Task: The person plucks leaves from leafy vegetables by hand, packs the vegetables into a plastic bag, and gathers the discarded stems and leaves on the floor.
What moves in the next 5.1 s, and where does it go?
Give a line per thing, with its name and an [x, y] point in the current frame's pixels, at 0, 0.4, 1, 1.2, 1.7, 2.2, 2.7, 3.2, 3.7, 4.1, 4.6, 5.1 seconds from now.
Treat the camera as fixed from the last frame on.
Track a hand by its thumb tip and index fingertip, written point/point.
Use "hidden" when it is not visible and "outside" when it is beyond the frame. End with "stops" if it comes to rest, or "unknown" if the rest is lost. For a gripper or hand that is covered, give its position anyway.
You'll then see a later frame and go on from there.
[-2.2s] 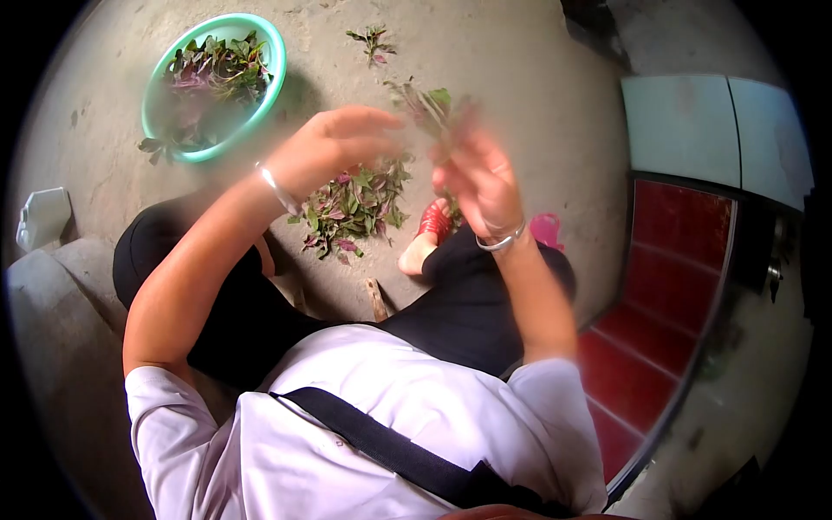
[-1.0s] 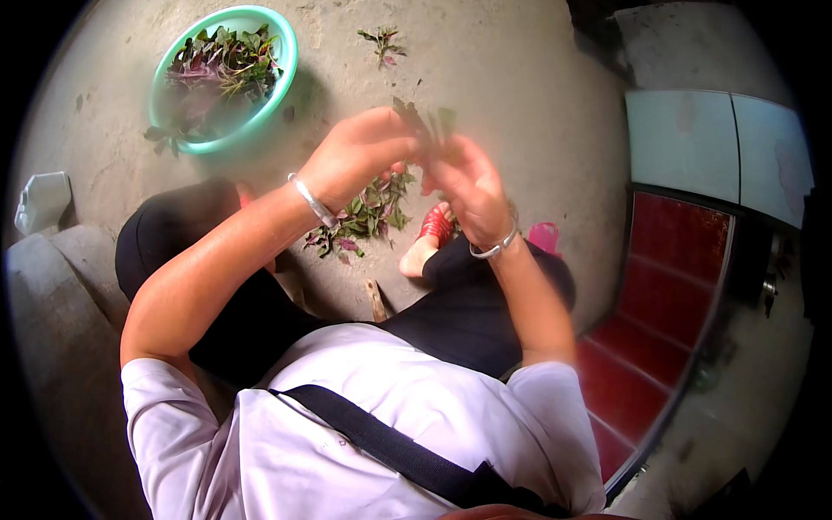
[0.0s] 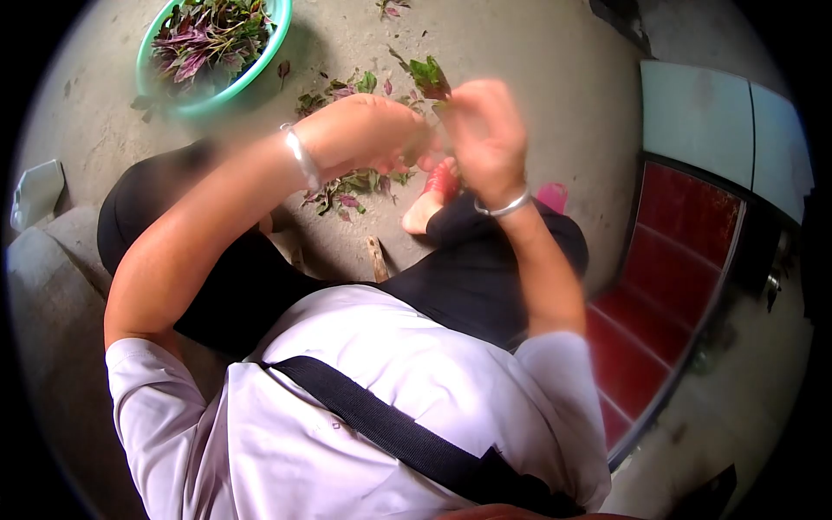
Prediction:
leafy amaranth sprig: [432, 86] [434, 90] [473, 68] [498, 61] [466, 65] [447, 66] [449, 63] [451, 69] [443, 65] [439, 78] [426, 74] hidden
left hand: [429, 121]/[439, 147] [416, 120]/[439, 141] [424, 148]/[440, 148] [409, 156]/[429, 143] [433, 116]/[434, 114] [430, 111]/[421, 110] [424, 103]/[418, 107] [426, 96]/[420, 102] [424, 109]/[420, 117] [424, 125]/[422, 132] [405, 108]/[403, 116] [309, 56]/[315, 57]
right hand: [451, 110]/[455, 98] [461, 111]/[462, 100] [468, 96]/[471, 95] [490, 85]/[487, 85] [469, 97]/[448, 82] [452, 93]/[431, 80] [456, 94]/[430, 85] [456, 95]/[432, 87] [451, 94]/[433, 87] [473, 88]/[465, 66] [475, 82]/[462, 69] [451, 90]/[438, 83]

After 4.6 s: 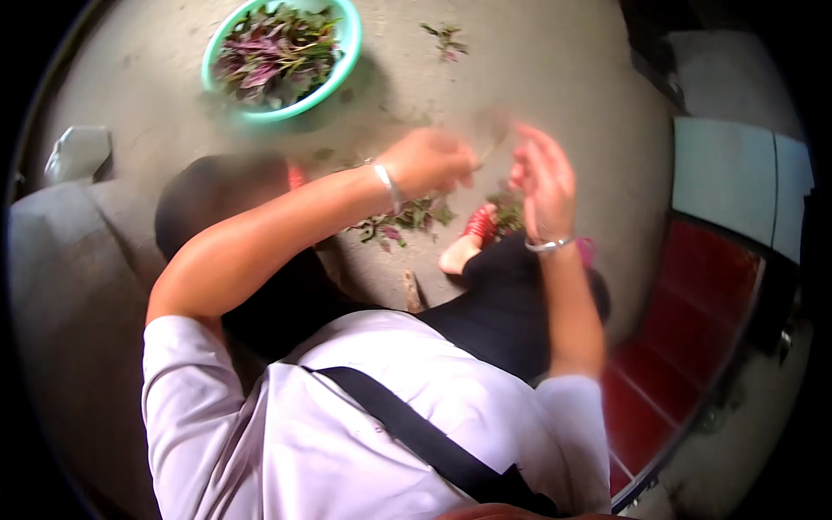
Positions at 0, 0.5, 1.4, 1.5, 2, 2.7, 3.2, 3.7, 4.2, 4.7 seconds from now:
leafy amaranth sprig: [445, 42] [445, 42] [445, 37] [444, 36] [432, 18] [492, 85] [566, 133] [590, 141] [601, 148] [548, 145]
left hand: [470, 161]/[466, 167] [389, 97]/[392, 97] [366, 173]/[378, 136] [365, 169]/[377, 133] [389, 143]/[403, 111] [507, 146]/[507, 142] [511, 176]/[509, 168] [504, 133]/[506, 144] [469, 157]/[468, 135] [513, 126]/[518, 136]
right hand: [533, 146]/[522, 132] [510, 149]/[498, 140] [437, 64]/[441, 69] [435, 62]/[441, 68] [441, 57]/[439, 61] [535, 170]/[532, 171] [546, 158]/[543, 157] [561, 149]/[558, 149] [580, 163]/[591, 159] [541, 172]/[553, 169]

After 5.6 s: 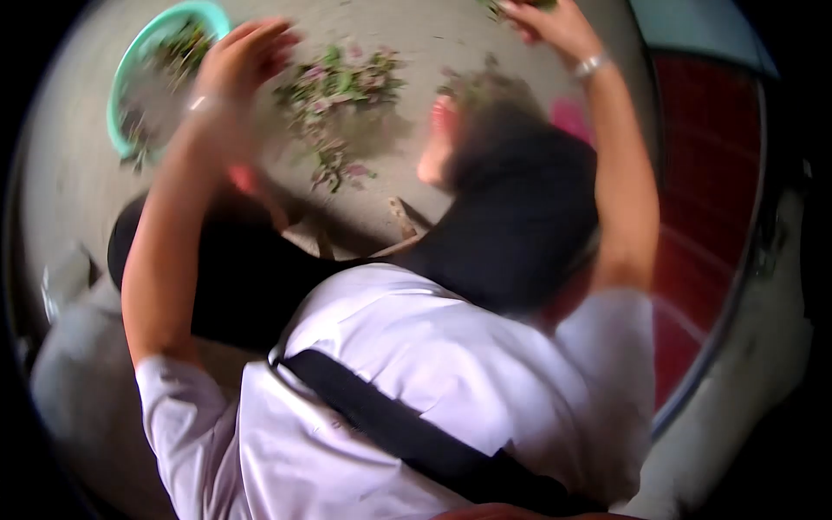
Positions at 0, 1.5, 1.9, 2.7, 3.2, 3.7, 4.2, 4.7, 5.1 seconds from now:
pink plastic bag: [569, 118] [567, 131] [574, 120] [486, 0] [370, 68] [361, 40] [381, 35] [419, 38] [429, 58]
bunch of trimmed amaranth: hidden [508, 105] [508, 105] [508, 105] [508, 105] [508, 105] [508, 105] [511, 112] [526, 106]
left hand: [283, 20]/[293, 22] [323, 147]/[321, 144] [339, 127]/[336, 125] outside outside [378, 7]/outside outside/[358, 9] [428, 5]/[428, 12] [436, 28]/[425, 36]
right hand: [513, 12]/[519, 19] [573, 148]/[586, 141] [610, 133]/[610, 132] [673, 37]/[662, 38] outside [438, 57]/[427, 25] [549, 89]/[570, 78] [490, 106]/[498, 91] [551, 104]/[554, 108]

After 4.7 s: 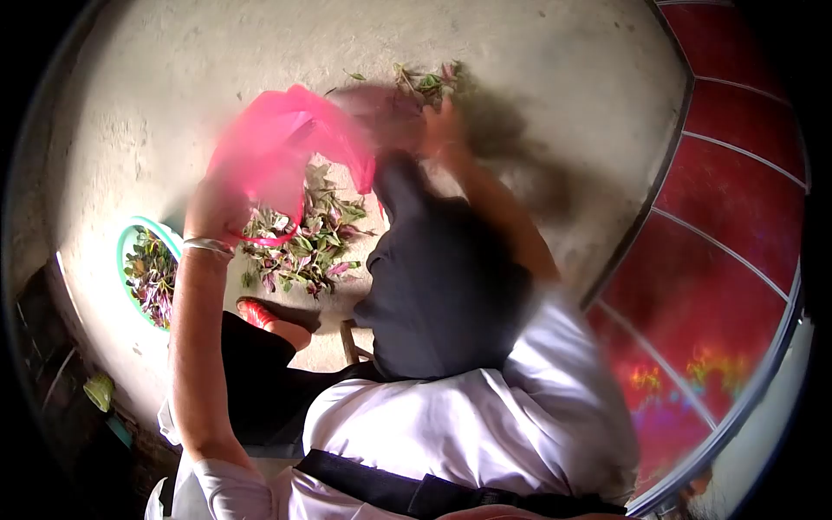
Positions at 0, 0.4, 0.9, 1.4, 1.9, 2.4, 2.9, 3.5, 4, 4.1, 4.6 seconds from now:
pink plastic bag: [286, 140] [319, 138] [308, 94] [262, 44] [271, 45] [334, 74] [311, 139] [288, 135] [281, 109] [289, 115] [289, 121]
bunch of trimmed amaranth: [468, 110] [475, 101] [367, 122] [366, 103] [368, 72] [352, 42] [309, 105] [302, 107] [300, 81] [300, 99] [299, 107]
bunch of trimmed amaranth: [422, 84] [422, 84] [422, 84] [422, 84] [422, 84] [422, 84] [422, 84] [422, 84] [422, 84] [422, 84] [421, 111]
left hand: [227, 161]/[242, 152] [271, 146]/[278, 150] [305, 111]/[297, 103] [320, 118]/[302, 87] [329, 134]/[328, 121] [328, 117]/[340, 102] [270, 163]/[275, 147] [225, 198]/[228, 197] [191, 173]/[196, 168] [196, 174]/[201, 170] [200, 183]/[204, 178]
right hand: [429, 133]/[429, 107] [490, 99]/[498, 99] [386, 115]/[364, 92] [345, 63]/[336, 68] [362, 34]/[340, 35] [334, 42]/[366, 24] [311, 66]/[313, 60] [307, 27]/[315, 40] [421, 25]/[429, 1] [456, 66]/[475, 41] [433, 137]/[435, 98]

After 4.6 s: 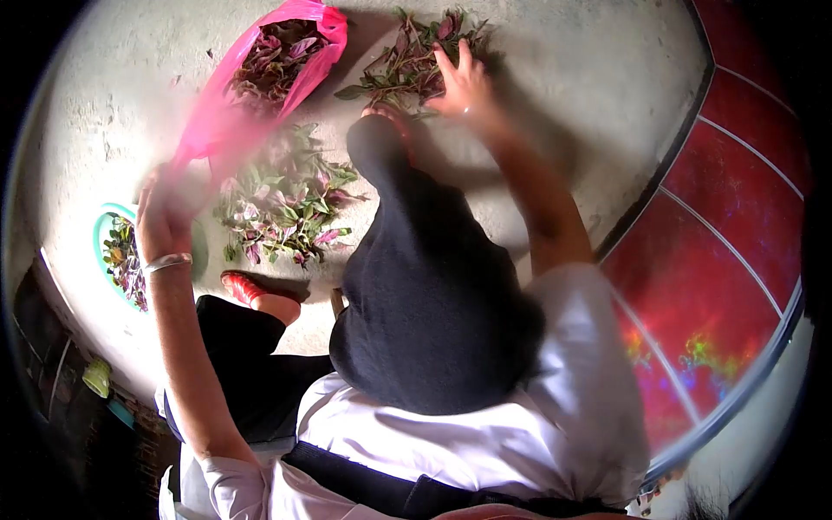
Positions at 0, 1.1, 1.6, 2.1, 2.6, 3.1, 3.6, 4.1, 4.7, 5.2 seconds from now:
pink plastic bag: [263, 81] [265, 82] [252, 63] [259, 79] [256, 65] [257, 66] [257, 71] [253, 72] [256, 76] [226, 92]
bunch of trimmed amaranth: [276, 62] [251, 85] hidden hidden hidden hidden hidden hidden hidden hidden
bunch of trimmed amaranth: [422, 62] [136, 122] [174, 134] [243, 81] [252, 59] [256, 57] [256, 62] [255, 63] [242, 72] [217, 93]
small bunch of amaranth: hidden hidden hidden [323, 99] [323, 99] [401, 66] [390, 61] [378, 47] [309, 9] [188, 87]
left hand: [159, 171]/[164, 163] [162, 153]/[164, 137] [157, 133]/[161, 112] [214, 143]/[215, 112] [132, 131]/[132, 104] [138, 127]/[145, 96] [138, 132]/[153, 98] [156, 132]/[152, 109] [148, 127]/[157, 105] [133, 128]/[148, 102]
right hand: [438, 94]/[442, 50] [447, 22]/outside [272, 80]/[246, 80] [242, 41]/[244, 39] [402, 83]/[389, 60] [396, 51]/[396, 48] [393, 66]/[399, 47] [383, 48]/[382, 33] outside [248, 73]/[243, 56]

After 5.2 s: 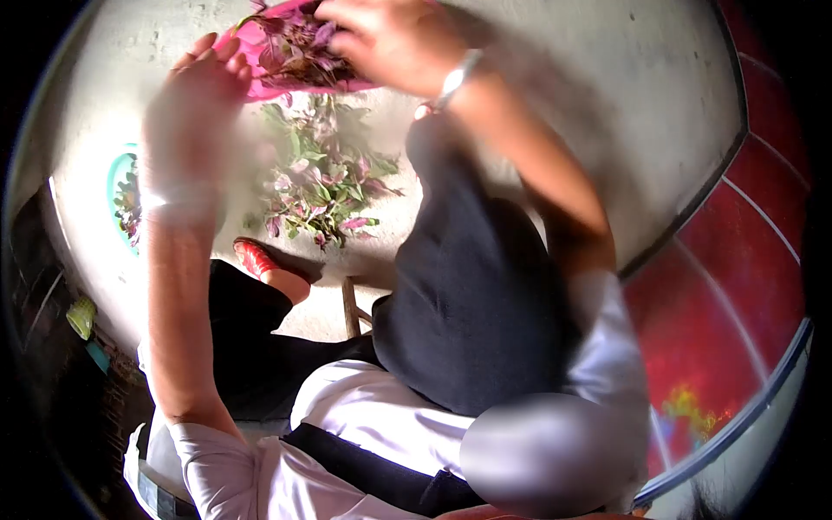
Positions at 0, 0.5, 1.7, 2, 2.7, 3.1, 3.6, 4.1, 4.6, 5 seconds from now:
pink plastic bag: [296, 55] [333, 45] [364, 42] [400, 40] [595, 124] [580, 109] stops
bunch of trimmed amaranth: [299, 52] [331, 41] [319, 47] [383, 44] hidden hidden hidden hidden hidden hidden
pile of loose green and purple leaves: [322, 174] [322, 174] [322, 174] [322, 174] [322, 174] [322, 174] [322, 174] [322, 174] [295, 177] [298, 182]
left hand: [200, 63]/[221, 40] [201, 60]/[218, 41] [208, 43]/[227, 26] [194, 25]/outside [259, 172]/[285, 143] [260, 244]/[263, 238] [247, 225]/[250, 222] [237, 208]/[223, 200] [221, 184]/[208, 170] [269, 205]/[251, 179]
right hand: [342, 41]/[339, 22] [436, 26]/[446, 27] [343, 5]/[335, 0] [434, 7]/outside [626, 169]/[628, 172] [500, 74]/[491, 67] [472, 68]/[469, 61] [341, 90]/[329, 74] [293, 112]/[281, 107] [300, 147]/[277, 144]

